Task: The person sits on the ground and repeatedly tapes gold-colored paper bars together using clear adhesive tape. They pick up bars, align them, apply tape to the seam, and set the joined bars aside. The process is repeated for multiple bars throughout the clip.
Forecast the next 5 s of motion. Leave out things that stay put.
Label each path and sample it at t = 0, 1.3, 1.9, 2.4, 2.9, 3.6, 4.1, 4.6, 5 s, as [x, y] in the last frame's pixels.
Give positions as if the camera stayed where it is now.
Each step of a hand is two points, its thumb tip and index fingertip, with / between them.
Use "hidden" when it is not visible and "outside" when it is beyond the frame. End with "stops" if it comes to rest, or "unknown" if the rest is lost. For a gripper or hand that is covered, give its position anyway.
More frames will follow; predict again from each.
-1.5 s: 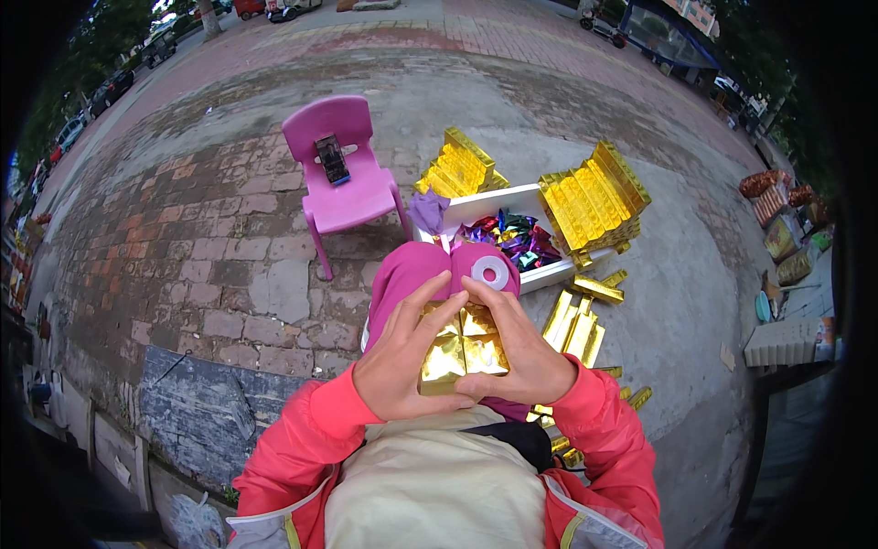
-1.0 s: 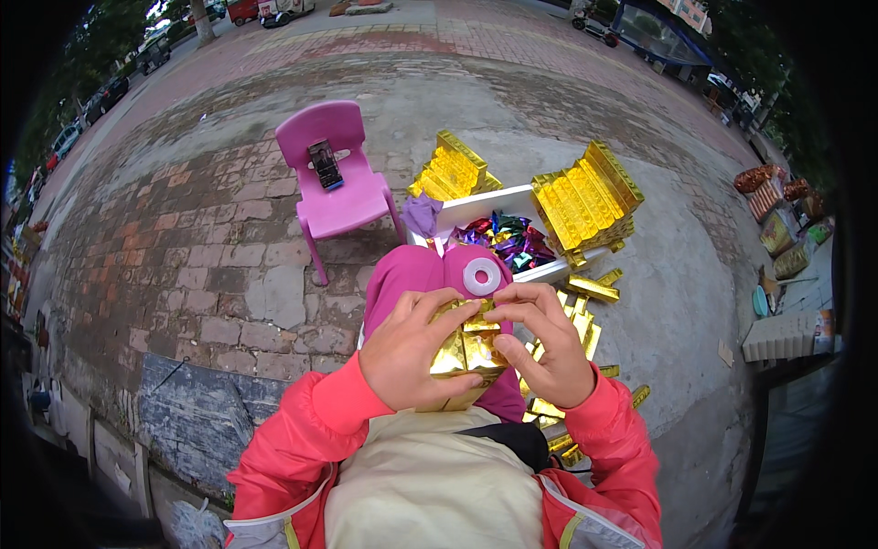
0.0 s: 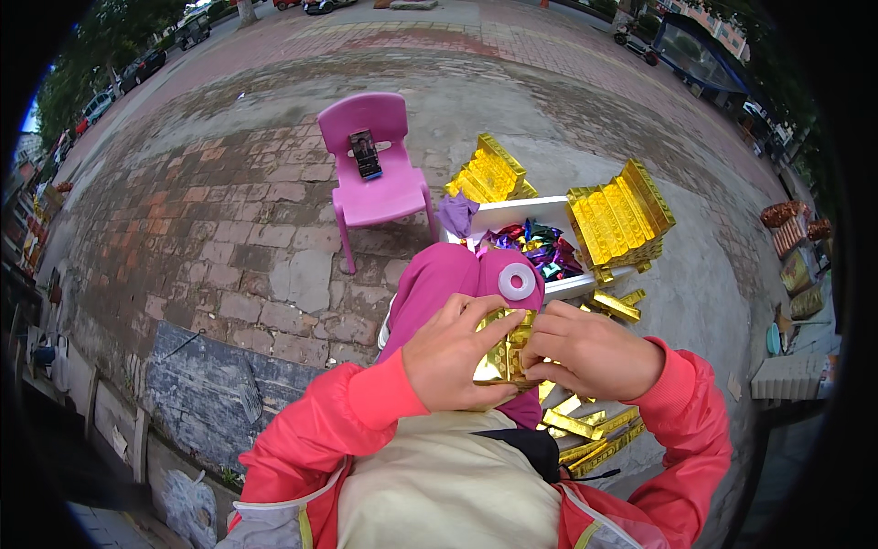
bundle of gold paper bars: [503, 351] [493, 354] [496, 354] [497, 354] [498, 356] [503, 361] [506, 363] [487, 351] [471, 340]
left hand: [505, 388]/[522, 313] [493, 395]/[511, 317] [496, 394]/[512, 317] [495, 394]/[512, 314] [495, 395]/[517, 317] [498, 402]/[524, 325] [503, 400]/[518, 329] [491, 378]/[508, 298] [476, 345]/[489, 273]
right hand: [533, 376]/[535, 366] [523, 390]/[529, 367] [523, 396]/[531, 373] [524, 392]/[529, 369] [529, 378]/[537, 367] [520, 383]/[528, 372] [523, 350]/[529, 343] [580, 333]/[584, 321] [466, 383]/[489, 297]

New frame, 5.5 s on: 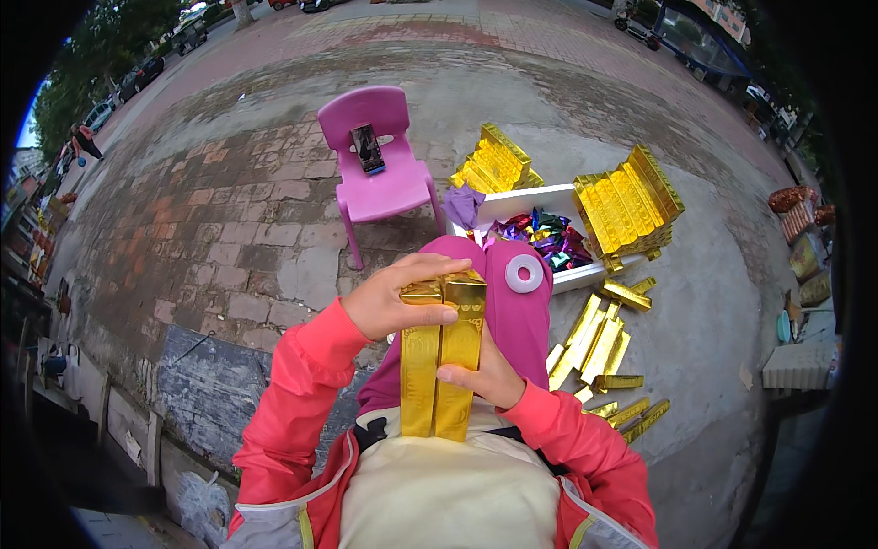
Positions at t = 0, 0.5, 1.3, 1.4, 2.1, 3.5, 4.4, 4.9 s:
bundle of gold paper bars: [442, 351] [413, 350] [454, 344] [454, 343] [466, 333] stops
roll of clear tape: [524, 273] [524, 273] [524, 273] [524, 273] [524, 273] [525, 298] [510, 333] [541, 319]
left hand: [450, 319]/[467, 266] [404, 271]/[417, 266] [458, 265]/[463, 259] [458, 267]/[463, 260] [475, 259]/[480, 256] [473, 261]/[483, 260] [478, 325]/[478, 320] [437, 313]/[430, 311]
right hand: [437, 373]/[452, 294] [407, 358]/[429, 303] [456, 350]/[461, 300] [456, 350]/[460, 303] [465, 345]/[476, 301] [551, 315]/[543, 271] [530, 350]/[524, 306] [521, 317]/[533, 302]

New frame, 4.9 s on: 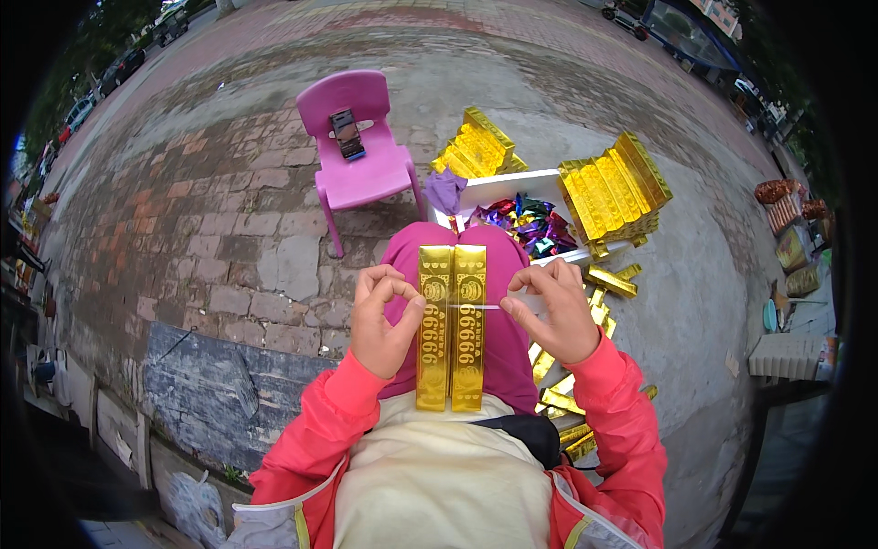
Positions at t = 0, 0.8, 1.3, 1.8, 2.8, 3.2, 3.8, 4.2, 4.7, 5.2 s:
roll of clear tape: [528, 307] [521, 299] [519, 325] [502, 333] [496, 344] [507, 347] [516, 319] [500, 342] [501, 351] [504, 362]
left hand: [419, 303]/[412, 301] [416, 298]/[408, 298] [429, 299]/[421, 297] [432, 307]/[424, 305] [471, 335]/[467, 327] [469, 338]/[462, 331] [431, 328]/[391, 291] [452, 344]/[431, 303] [455, 351]/[420, 301] [457, 352]/[446, 308]
right hand: [507, 306]/[519, 290] [517, 306]/[514, 280] [528, 322]/[525, 303] [520, 341]/[513, 306] [489, 350]/[488, 324] [489, 346]/[496, 327] [513, 297]/[514, 296] [497, 324]/[498, 326] [497, 338]/[499, 338] [507, 353]/[505, 351]

